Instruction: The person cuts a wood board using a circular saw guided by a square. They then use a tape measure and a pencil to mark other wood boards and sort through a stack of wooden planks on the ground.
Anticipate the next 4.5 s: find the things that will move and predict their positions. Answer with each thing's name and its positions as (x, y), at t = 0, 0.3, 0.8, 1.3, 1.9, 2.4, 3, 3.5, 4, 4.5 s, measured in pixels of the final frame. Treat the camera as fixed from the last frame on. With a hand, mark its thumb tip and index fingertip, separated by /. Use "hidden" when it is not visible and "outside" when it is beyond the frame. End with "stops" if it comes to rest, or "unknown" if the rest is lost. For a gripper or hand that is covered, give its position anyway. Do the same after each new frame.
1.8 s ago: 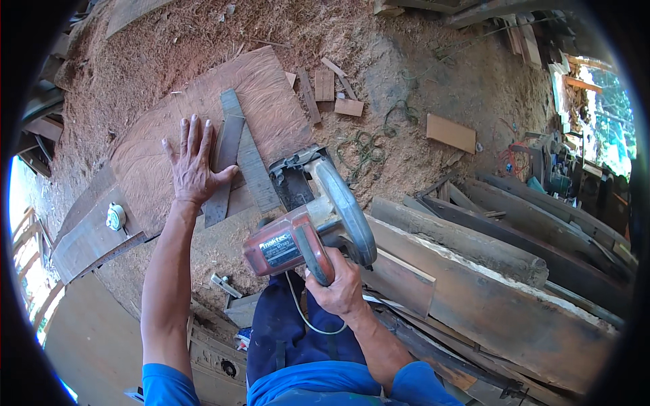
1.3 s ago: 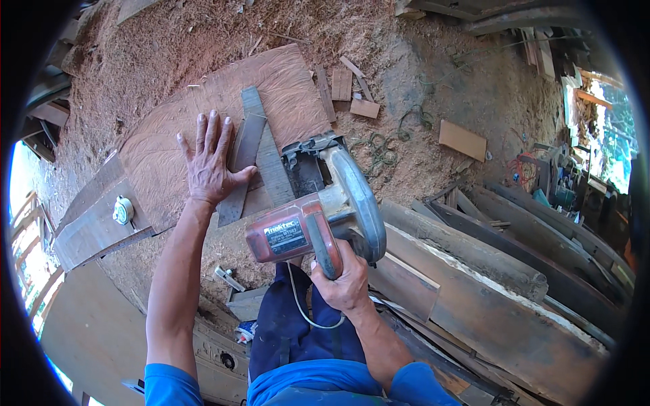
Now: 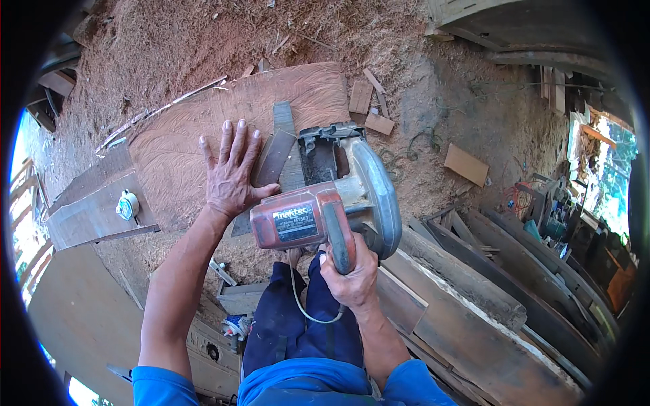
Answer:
red and grey circular saw: (330, 198) (322, 187) (312, 160) (304, 138) (299, 106) (295, 78) (304, 62) (280, 55) (423, 21) (396, 27)
left hand: (279, 188)/(257, 132) (278, 185)/(258, 133) (268, 174)/(260, 134) (271, 178)/(259, 134) (282, 195)/(265, 139) unknown
right hand: (325, 257)/(333, 242) (323, 246)/(330, 233) (321, 222)/(330, 206) (318, 201)/(326, 190) (316, 174)/(323, 164) (312, 146)/(318, 137) (308, 111)/(317, 95) (370, 95)/(351, 80) (402, 47)/(397, 30) (394, 64)/(385, 62)

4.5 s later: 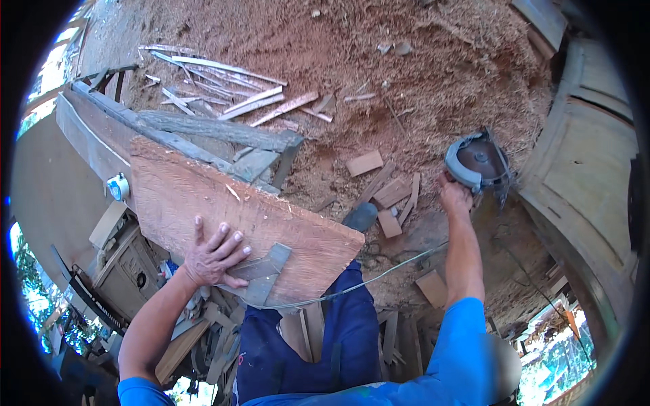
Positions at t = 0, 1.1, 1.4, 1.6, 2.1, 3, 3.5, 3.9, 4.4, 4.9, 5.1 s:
red and grey circular saw: (477, 165) (454, 166) stops
braced carpenter's square: (264, 274) (264, 274) (264, 274) (262, 269) (260, 294) (194, 245) (219, 207) (226, 214) (216, 210) (217, 213) (216, 218)
wide reddish wooden board: (236, 223) (236, 223) (236, 223) (245, 215) (246, 226) (405, 333) (443, 288) stops
left hand: (245, 285)/(248, 247) (243, 278)/(243, 239) (249, 276)/(249, 239) (247, 277)/(245, 254) (244, 297)/(240, 275) (174, 240)/(180, 211) (201, 173)/(201, 159) (210, 136)/(209, 134) (217, 143)/(213, 142) (223, 141)/(217, 143) (229, 140)/(220, 140)
right hand: (445, 191)/(440, 179) (323, 304)/(326, 289) (277, 313)/(272, 295) (316, 277)/(314, 262) (302, 266)/(303, 247) (408, 364)/(406, 359) (430, 291)/(426, 284) (454, 70)/(447, 68) outside/(439, 3) outside outside

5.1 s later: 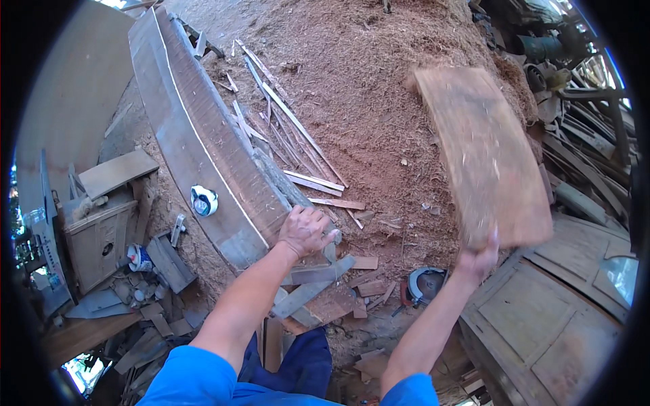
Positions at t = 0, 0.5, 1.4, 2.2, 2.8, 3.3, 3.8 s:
braced carpenter's square: (313, 282) (308, 282) (143, 198) (175, 104) (171, 110) stops
long brown rough-sawn board: (485, 157) (440, 353) (360, 336) (316, 279) (313, 286) stops
white and blue tape measure: (204, 201) (204, 201) (204, 201) (204, 201) (199, 179) (238, 329) (329, 377)
left hand: (335, 233)/(324, 226) (328, 275)/(330, 247) (138, 146)/(141, 132) (151, 91)/(154, 90) (200, 173)/(202, 149) (219, 336)/(236, 312) (217, 234)/(220, 230)
right hand: (495, 234)/(495, 221) outside/(442, 393) outside/(402, 394) (355, 351)/(354, 344) (301, 333)/(317, 330) (221, 327)/(241, 305) (319, 371)/(320, 367)

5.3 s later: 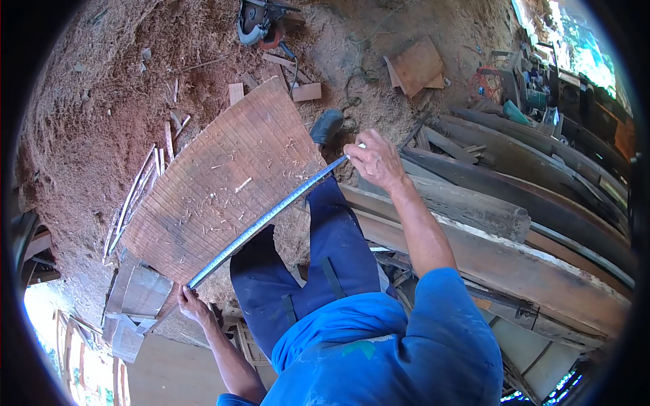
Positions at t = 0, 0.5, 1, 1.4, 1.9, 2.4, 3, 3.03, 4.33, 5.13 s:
long brown rough-sawn board: (225, 186) (225, 186) (225, 186) (225, 186) (225, 186) (219, 175) (257, 183) (261, 182) (400, 1) outside
white and blue tape measure: (357, 149) (360, 149) (346, 173) (340, 217) (372, 238) (393, 244) (428, 222) (430, 220) hidden (501, 77)
left hand: (183, 286)/(184, 282) (183, 284)/(185, 281) (185, 279)/(187, 275) (185, 280)/(186, 277) (185, 238)/(186, 232) (190, 190)/(156, 156) (204, 227)/(198, 210) (213, 232)/(209, 217) (392, 5)/(366, 1) outside
right hand: (352, 157)/(351, 154) (351, 157)/(351, 154) (346, 178)/(340, 174) (337, 217)/(332, 215) (359, 248)/(351, 235) (375, 234)/(368, 228) (413, 207)/(402, 200) (414, 203)/(404, 197) (451, 144)/(444, 151) (492, 74)/(488, 77)

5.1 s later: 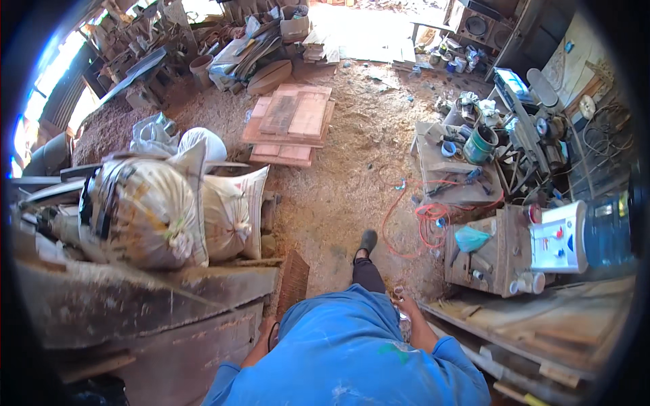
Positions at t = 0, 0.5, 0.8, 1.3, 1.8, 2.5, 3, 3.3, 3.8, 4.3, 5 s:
long brown rough-sawn board: (290, 286) (306, 190) (340, 143) (333, 113) (349, 97) (337, 78) (340, 85) stops
white and blue tape measure: (398, 297) (421, 219) (435, 190) (405, 85) (370, 61) (348, 68) (331, 73) (332, 82) (342, 80) (340, 89) (339, 96)
left hand: (281, 316)/(277, 317) (302, 224)/(291, 224) (336, 166)/(329, 168) (335, 120)/(331, 122) (352, 102)/(350, 106) (340, 77)/(337, 83) (338, 88)/(338, 91) (331, 87)/(331, 88) (329, 79)/(330, 82) (314, 87)/(313, 90) (328, 99)/(330, 100)
right hand: (392, 302)/(396, 298) (414, 211)/(416, 209) (422, 179)/(423, 179) (402, 87)/(404, 86) (368, 62)/(369, 63) (348, 70)/(348, 68) (331, 74)/(328, 74) (333, 83)/(328, 80) (342, 81)/(339, 83) (333, 89)/(335, 92) (332, 95)/(333, 98)

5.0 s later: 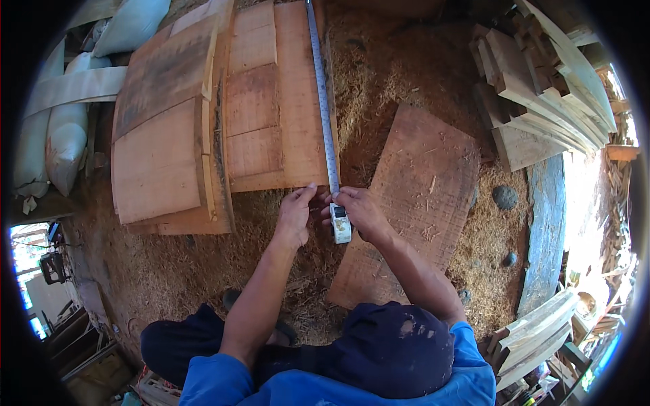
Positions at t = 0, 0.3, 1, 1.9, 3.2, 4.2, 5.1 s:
white and blue tape measure: (340, 223) (339, 228) (288, 243) (288, 270) (136, 250) (133, 247) (140, 242)
left hand: (313, 184)/(323, 189) (318, 185)/(326, 190) (272, 192)/(278, 198) (196, 263)/(205, 255) (128, 234)/(135, 239) (124, 232)/(131, 236) (131, 227)/(139, 232)
right hand: (335, 194)/(327, 201) (339, 198)/(334, 203) (266, 205)/(260, 208) (268, 271)/(284, 273) (134, 192)/(132, 190) (134, 196)/(133, 194) (139, 185)/(134, 185)

